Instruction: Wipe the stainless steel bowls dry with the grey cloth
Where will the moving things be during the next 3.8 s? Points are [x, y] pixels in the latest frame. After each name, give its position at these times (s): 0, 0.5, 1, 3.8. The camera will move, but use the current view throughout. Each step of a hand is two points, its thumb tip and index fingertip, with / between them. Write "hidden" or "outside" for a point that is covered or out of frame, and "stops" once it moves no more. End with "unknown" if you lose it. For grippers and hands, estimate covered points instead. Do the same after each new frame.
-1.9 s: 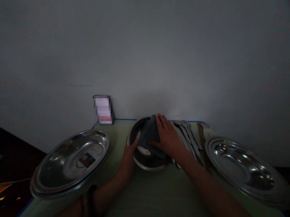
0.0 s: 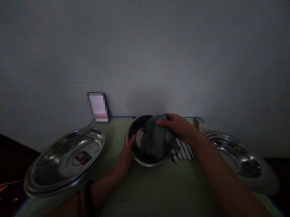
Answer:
grey cloth: [159, 136] [156, 140] [156, 140] [155, 130]
left hand: [135, 133]/[138, 134] [134, 134]/[137, 132] [134, 134]/[137, 130] [133, 134]/[133, 131]
right hand: [156, 123]/[154, 121] [160, 130]/[161, 127] [164, 130]/[163, 125] [154, 139]/[157, 130]

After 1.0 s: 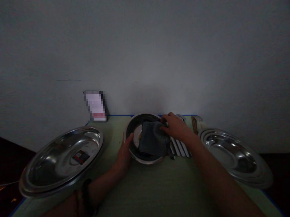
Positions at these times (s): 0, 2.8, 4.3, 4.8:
grey cloth: [154, 138] [153, 128] [162, 128] [161, 125]
right hand: [162, 128]/[161, 123] [152, 137]/[155, 128] [162, 125]/[163, 121] [162, 116]/[162, 116]

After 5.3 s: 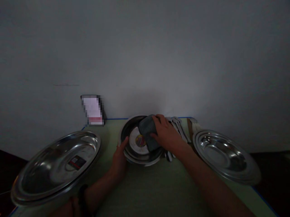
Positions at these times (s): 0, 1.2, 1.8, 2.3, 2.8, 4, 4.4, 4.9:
small round stainless steel bowl: hidden [147, 138] [143, 90] [150, 84] [145, 110] [157, 89] [147, 108] [154, 88]
grey cloth: [150, 132] [159, 118] [163, 93] [162, 97] [166, 94] [165, 101] [169, 93] [175, 92]
right hand: [154, 132]/[153, 118] [160, 117]/[163, 115] [160, 89]/[164, 92] [156, 96]/[161, 93] [162, 97]/[166, 94] [159, 100]/[162, 97] [166, 98]/[170, 96] [169, 91]/[168, 93]

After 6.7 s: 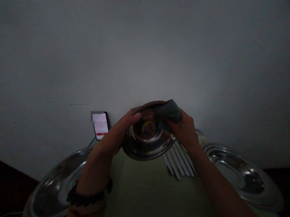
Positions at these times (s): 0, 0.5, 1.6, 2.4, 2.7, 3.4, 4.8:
small round stainless steel bowl: [150, 130] [150, 117] [153, 128] [153, 140] [157, 117] [150, 120] [149, 119]
grey cloth: [168, 115] [172, 114] [175, 111] [168, 117] [174, 114] [171, 114] [177, 109]
left hand: [139, 113]/[148, 109] [129, 102]/[143, 99] [144, 112]/[151, 103] [156, 121]/[161, 116] [142, 107]/[147, 98] [138, 114]/[138, 102] [134, 119]/[137, 99]
right hand: [164, 117]/[168, 114] [166, 112]/[164, 114] [169, 115]/[174, 112] [166, 119]/[168, 114] [167, 113]/[172, 110] [166, 116]/[169, 109] [171, 109]/[170, 109]

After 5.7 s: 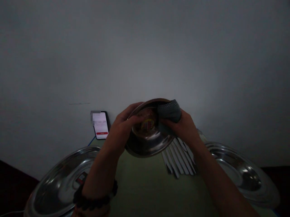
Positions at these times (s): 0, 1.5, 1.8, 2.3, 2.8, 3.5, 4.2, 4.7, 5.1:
small round stainless steel bowl: [150, 128] [153, 112] [157, 121] [152, 123] [152, 105] [152, 125] [147, 121] [153, 111] [151, 115]
grey cloth: [169, 115] [170, 114] [176, 111] [179, 111] [167, 116] [173, 111] [170, 114] stops
left hand: [145, 117]/[147, 105] [137, 107]/[134, 97] [148, 115]/[147, 103] [139, 110]/[145, 98] [136, 109]/[132, 93] [146, 110]/[146, 108] [138, 112]/[136, 105] [136, 107]/[135, 99] [139, 113]/[136, 113]
right hand: [163, 119]/[166, 113] [162, 117]/[167, 112] [171, 115]/[174, 109] [170, 111]/[172, 108] [161, 117]/[164, 112] [169, 112]/[173, 111] [164, 116]/[165, 114] [166, 112]/[164, 112] [164, 116]/[165, 113]

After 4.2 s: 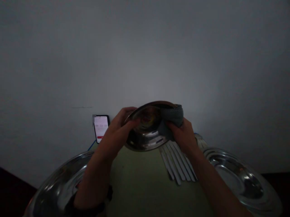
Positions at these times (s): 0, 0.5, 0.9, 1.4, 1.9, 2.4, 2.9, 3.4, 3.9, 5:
small round stainless steel bowl: [150, 126] [156, 117] [153, 120] [153, 139] [158, 116] [156, 129] [158, 139] [157, 120] [157, 156] [153, 116]
grey cloth: [171, 119] [174, 119] [172, 119] [167, 121] [173, 119] [175, 116] [172, 119] [171, 118] [164, 129] [167, 121]
left hand: [142, 118]/[140, 111] [140, 113]/[138, 104] [142, 118]/[139, 118] [146, 128]/[150, 124] [145, 114]/[144, 109] [148, 124]/[148, 113] [162, 126]/[160, 118] [137, 109]/[144, 105] [156, 126]/[158, 119] [140, 110]/[138, 101]
right hand: [166, 121]/[166, 119] [168, 118]/[166, 117] [165, 121]/[167, 118] [166, 125]/[166, 124] [169, 118]/[167, 119] [172, 119]/[173, 115] [171, 123]/[171, 122] [167, 118]/[167, 123] [169, 134]/[165, 134] [163, 122]/[161, 122]

